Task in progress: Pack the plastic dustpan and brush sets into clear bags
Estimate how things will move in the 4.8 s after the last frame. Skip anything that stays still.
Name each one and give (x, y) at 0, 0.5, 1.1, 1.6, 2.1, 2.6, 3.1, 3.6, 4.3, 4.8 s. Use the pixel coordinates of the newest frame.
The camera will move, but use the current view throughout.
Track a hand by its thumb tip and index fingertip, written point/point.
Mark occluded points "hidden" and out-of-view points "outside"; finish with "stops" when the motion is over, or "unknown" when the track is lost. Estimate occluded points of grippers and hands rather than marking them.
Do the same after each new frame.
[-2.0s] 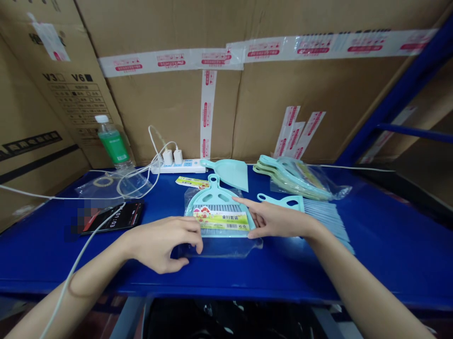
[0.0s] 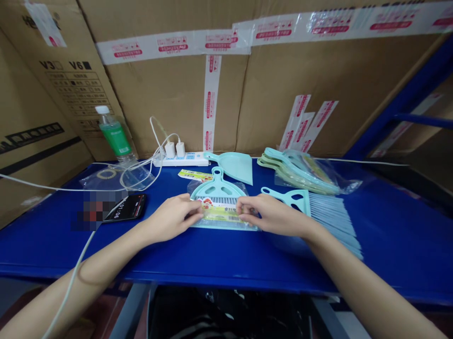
left hand: (202, 214)/(198, 219) (196, 209)/(197, 210) (184, 203)/(190, 201) (187, 202)/(191, 202) (204, 218)/(216, 213) (188, 209)/(204, 213) (175, 204)/(192, 214) (185, 206)/(187, 214) (210, 225)/(220, 217) (211, 227)/(219, 216)
right hand: (241, 215)/(241, 220) (241, 214)/(239, 211) (252, 214)/(240, 211) (248, 215)/(220, 216) (246, 215)/(220, 216) (251, 214)/(236, 220) (263, 213)/(248, 220) (250, 209)/(256, 221) (233, 211)/(243, 219) (224, 216)/(223, 219)

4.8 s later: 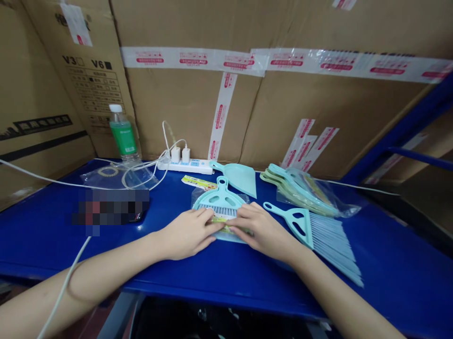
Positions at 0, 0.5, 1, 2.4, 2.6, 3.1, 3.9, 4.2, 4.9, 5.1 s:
left hand: (214, 238)/(223, 227) (214, 236)/(222, 226) (214, 236)/(222, 225) (205, 222)/(214, 224) (200, 219)/(209, 224) (190, 215)/(202, 224) (183, 211)/(192, 222) (183, 211)/(191, 223) (186, 213)/(191, 224) (189, 214)/(191, 223)
right hand: (229, 227)/(227, 231) (232, 228)/(228, 233) (233, 230)/(225, 231) (252, 225)/(231, 229) (258, 225)/(236, 231) (261, 224)/(243, 235) (266, 223)/(253, 235) stops

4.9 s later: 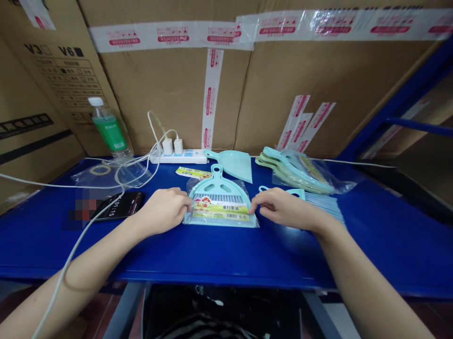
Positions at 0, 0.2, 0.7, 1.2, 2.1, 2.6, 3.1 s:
left hand: (179, 205)/(186, 214) (183, 205)/(186, 214) (201, 214)/(212, 208) (204, 215)/(222, 209) (203, 214)/(219, 212) (193, 211)/(210, 215) (180, 204)/(196, 215)
right hand: (263, 207)/(248, 218) (263, 207)/(249, 218) (260, 206)/(250, 219) (259, 206)/(251, 217) (250, 210)/(230, 218) (261, 207)/(246, 219) (263, 207)/(250, 220)

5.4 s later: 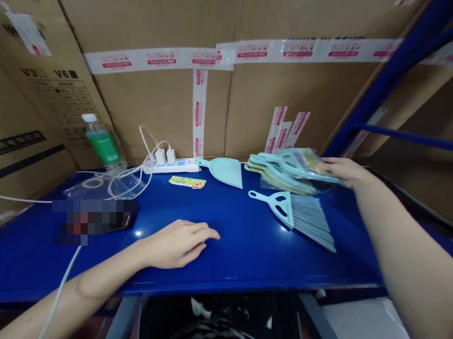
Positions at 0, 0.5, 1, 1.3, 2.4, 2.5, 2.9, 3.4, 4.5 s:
yellow label card: (188, 182) (188, 182) (188, 182) (188, 182) (188, 182) (189, 182) (195, 185) (196, 187) (202, 185)
left hand: (204, 244)/(218, 242) (203, 245)/(215, 245) (199, 229)/(208, 230) (193, 219)/(200, 219) (204, 198)/(206, 189) (204, 199)/(205, 191) (203, 199)/(208, 196) (206, 201)/(209, 200) (212, 202)/(210, 206)

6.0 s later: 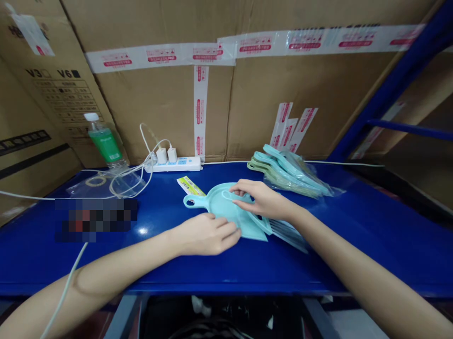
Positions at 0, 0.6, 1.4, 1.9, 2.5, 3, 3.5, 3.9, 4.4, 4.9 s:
light blue plastic dustpan: (231, 208) (243, 237) (240, 240) (239, 240) (238, 243) (239, 243) (232, 246) (226, 248) (223, 249) (223, 244)
light blue hand brush: (270, 222) (250, 237) (239, 232) (235, 231) (234, 235) (236, 235) (229, 237) (224, 239) (220, 240) (220, 237)
left hand: (230, 234)/(235, 231) (207, 200)/(208, 202) (207, 210)/(210, 216) (205, 213)/(209, 220) (209, 221)/(210, 223) (211, 223)/(210, 222) (208, 226)/(207, 226) (202, 228)/(202, 225) (199, 229)/(194, 226) (199, 227)/(194, 227)
right hand: (233, 200)/(227, 197) (220, 227)/(208, 212) (220, 223)/(209, 201) (235, 222)/(220, 194) (231, 250)/(211, 202) unknown

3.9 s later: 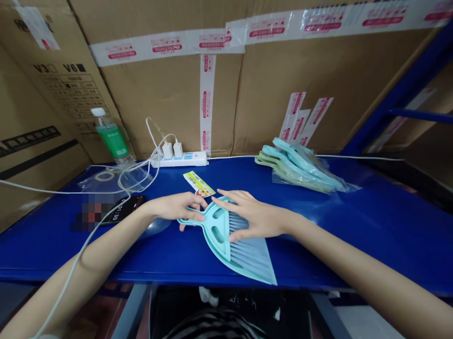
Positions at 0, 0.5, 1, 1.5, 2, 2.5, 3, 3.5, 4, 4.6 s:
light blue plastic dustpan: (234, 242) (231, 243) (231, 238) (232, 239) (232, 239) (232, 239) (232, 239) (234, 240) (229, 226) (228, 226)
light blue hand brush: (231, 234) (228, 234) (228, 231) (230, 233) (230, 233) (230, 233) (230, 233) (231, 235) (226, 221) (226, 221)
yellow label card: (199, 184) (199, 184) (199, 184) (199, 184) (201, 185) (198, 184) (236, 212) (241, 223) (242, 223) (243, 227)
left hand: (210, 222)/(209, 219) (207, 223)/(202, 220) (207, 221)/(201, 221) (203, 203)/(196, 212) (201, 199)/(203, 194) (200, 199)/(206, 197) (232, 248)/(241, 245) (241, 282)/(247, 263) (233, 264)/(243, 257) (233, 262)/(245, 259)
right hand: (228, 245)/(211, 201) (218, 209)/(208, 202) (240, 187)/(231, 187) (242, 190)/(233, 188) (244, 191)/(232, 191) (240, 194)/(233, 197) (241, 196)/(235, 201) (240, 195)/(228, 197) (240, 188)/(230, 190) (234, 197)/(232, 194)

